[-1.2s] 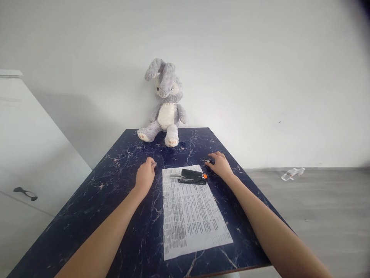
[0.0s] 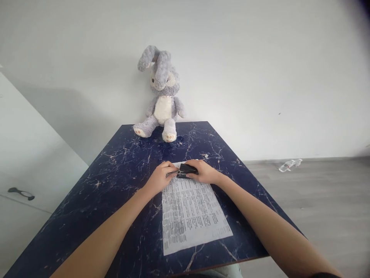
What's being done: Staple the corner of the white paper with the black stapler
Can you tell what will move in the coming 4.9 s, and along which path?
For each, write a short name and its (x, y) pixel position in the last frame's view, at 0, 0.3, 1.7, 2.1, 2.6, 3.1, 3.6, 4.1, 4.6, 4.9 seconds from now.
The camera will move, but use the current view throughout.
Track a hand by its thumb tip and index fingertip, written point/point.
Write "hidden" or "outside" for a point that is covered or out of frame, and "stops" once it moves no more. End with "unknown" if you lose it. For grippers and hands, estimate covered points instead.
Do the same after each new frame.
black stapler: (187, 171) (187, 171) (195, 171) (187, 179) (207, 157) (203, 162) (201, 167) (195, 167) (209, 160) (182, 173)
white printed paper: (191, 207) (191, 207) (191, 207) (191, 207) (185, 210) (183, 215) (183, 214) (183, 215) (183, 217) (182, 220)
left hand: (176, 172)/(180, 171) (176, 172)/(179, 170) (175, 176)/(178, 175) (181, 179)/(180, 174) (181, 179)/(179, 177) (181, 183)/(187, 174) (181, 183)/(187, 175) (181, 182)/(187, 177) (180, 183)/(187, 178) (172, 166)/(177, 166)
right hand: (186, 175)/(184, 170) (186, 176)/(185, 170) (193, 175)/(191, 170) (185, 185)/(182, 179) (206, 158)/(205, 155) (202, 165)/(198, 160) (199, 172)/(195, 167) (188, 169)/(188, 167) (210, 162)/(210, 157) (182, 176)/(185, 172)

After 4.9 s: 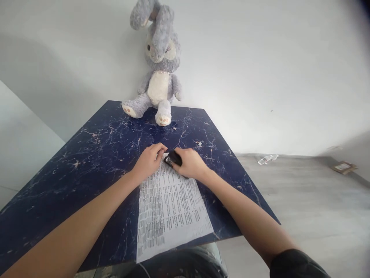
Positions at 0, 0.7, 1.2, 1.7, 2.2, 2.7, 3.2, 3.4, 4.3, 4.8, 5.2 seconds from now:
black stapler: (173, 159) (206, 163) (190, 162) (150, 164) (151, 161) (176, 160) (177, 162) (178, 163) (172, 150) (178, 149) (175, 158)
white printed paper: (170, 204) (201, 193) (187, 195) (142, 201) (143, 202) (176, 194) (173, 191) (171, 192) stops
small strip of staples: hidden (201, 144) (176, 144) (148, 144) (117, 144) stops
left hand: (164, 151)/(169, 152) (160, 151)/(165, 154) (143, 144)/(152, 145) (125, 142)/(131, 143) (133, 139)/(139, 141) (155, 149)/(162, 148) (153, 146)/(158, 148) (152, 142)/(160, 146) (149, 136)/(160, 142) (147, 138)/(147, 137) (168, 153)/(161, 147)
right hand: (174, 162)/(177, 158) (203, 145)/(203, 148) (175, 148)/(166, 145) (126, 153)/(120, 151) (150, 166)/(141, 155) (180, 163)/(172, 155) (190, 165)/(178, 155) (189, 167)/(177, 156) (182, 156)/(167, 151) (180, 156)/(178, 152) (171, 165)/(169, 150)

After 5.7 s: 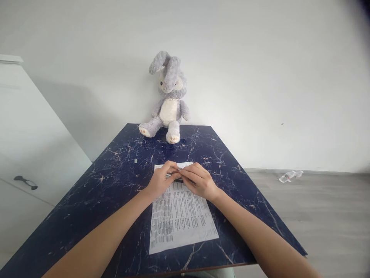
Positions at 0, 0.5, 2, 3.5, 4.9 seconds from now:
small strip of staples: (136, 161) hidden (167, 160) (173, 166) hidden
left hand: (181, 174)/(178, 171) (141, 162)/(138, 159) (168, 158)/(166, 158) (171, 166)/(176, 166) (173, 169)/(177, 170)
right hand: (185, 178)/(178, 175) (218, 159)/(213, 158) (186, 179)/(181, 170) stops

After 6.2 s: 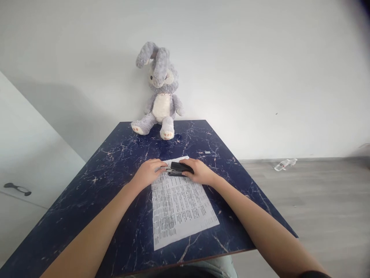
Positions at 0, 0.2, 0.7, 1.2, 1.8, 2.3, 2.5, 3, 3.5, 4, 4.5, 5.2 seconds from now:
black stapler: (182, 169) (182, 169) (182, 169) (182, 169) (182, 169) (181, 169) (181, 169) (182, 169) (180, 171) (190, 163) (200, 163) (199, 163)
white printed paper: (181, 202) (181, 202) (181, 202) (181, 202) (181, 202) (181, 202) (181, 202) (181, 202) (182, 202) (183, 202) (170, 193) (170, 195)
left hand: (166, 168)/(168, 167) (164, 162)/(166, 163) (160, 158)/(160, 156) (169, 171)/(170, 166) (169, 172)/(171, 170) (170, 171)/(171, 170) (169, 171)/(171, 170) (169, 171)/(171, 171) (166, 174)/(170, 164) (173, 170)/(172, 159) (166, 172)/(169, 159) (161, 163)/(166, 161)
right hand: (184, 173)/(179, 164) (184, 173)/(178, 164) (183, 173)/(179, 164) (184, 173)/(179, 164) (184, 173)/(179, 164) (184, 173)/(179, 164) (184, 173)/(179, 164) (184, 173)/(179, 164) (182, 173)/(177, 166) (191, 165)/(187, 159) (200, 165)/(195, 159) (199, 166)/(194, 161)

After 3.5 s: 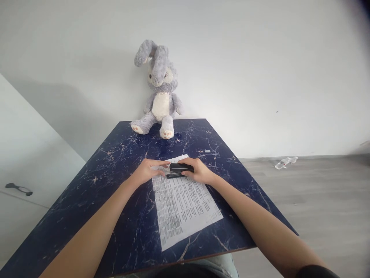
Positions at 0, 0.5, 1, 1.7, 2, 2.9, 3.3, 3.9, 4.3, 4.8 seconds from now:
black stapler: (180, 170) (190, 162) (200, 161) (199, 162) (198, 166) (188, 170) (187, 171) (184, 173) (190, 170) (196, 172)
white printed paper: (183, 201) (183, 201) (171, 192) (171, 194) (170, 198) (176, 202) stops
left hand: (166, 173)/(170, 163) (173, 169)/(172, 158) (166, 171)/(169, 158) (161, 162)/(166, 160) (171, 172)/(176, 165) (187, 193)/(186, 166) (185, 193)/(182, 167) (186, 192)/(184, 167) (181, 182)/(182, 168) (172, 174)/(180, 168)
right hand: (182, 172)/(177, 165) (191, 164)/(187, 157) (200, 163)/(195, 158) (199, 164)/(194, 160) (198, 169)/(194, 164) (184, 164)/(182, 167) (185, 163)/(184, 169) (181, 168)/(185, 170) (188, 162)/(192, 170) (187, 193)/(185, 202)

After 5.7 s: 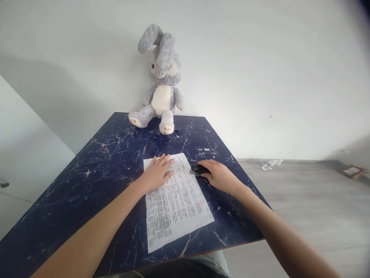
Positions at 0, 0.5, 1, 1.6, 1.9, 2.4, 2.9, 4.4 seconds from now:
black stapler: (200, 170) (177, 165) (198, 169) (192, 168) (189, 162) (182, 166) (189, 167) (143, 171)
white printed paper: (174, 200) (177, 208) (201, 201) (195, 201) (195, 201) (195, 201) (195, 201) (151, 200)
left hand: (174, 172)/(175, 160) (156, 153)/(162, 150) (167, 155)/(171, 155) (170, 157)/(173, 155) (171, 155)/(173, 155) (174, 158)/(175, 159) (175, 160)/(172, 156) (72, 146)/(78, 157)
right hand: (204, 172)/(196, 165) (182, 168)/(178, 161) (204, 169)/(194, 161) (194, 176)/(187, 165) (198, 167)/(186, 158) (190, 174)/(177, 169) (191, 171)/(186, 161) (145, 151)/(149, 143)

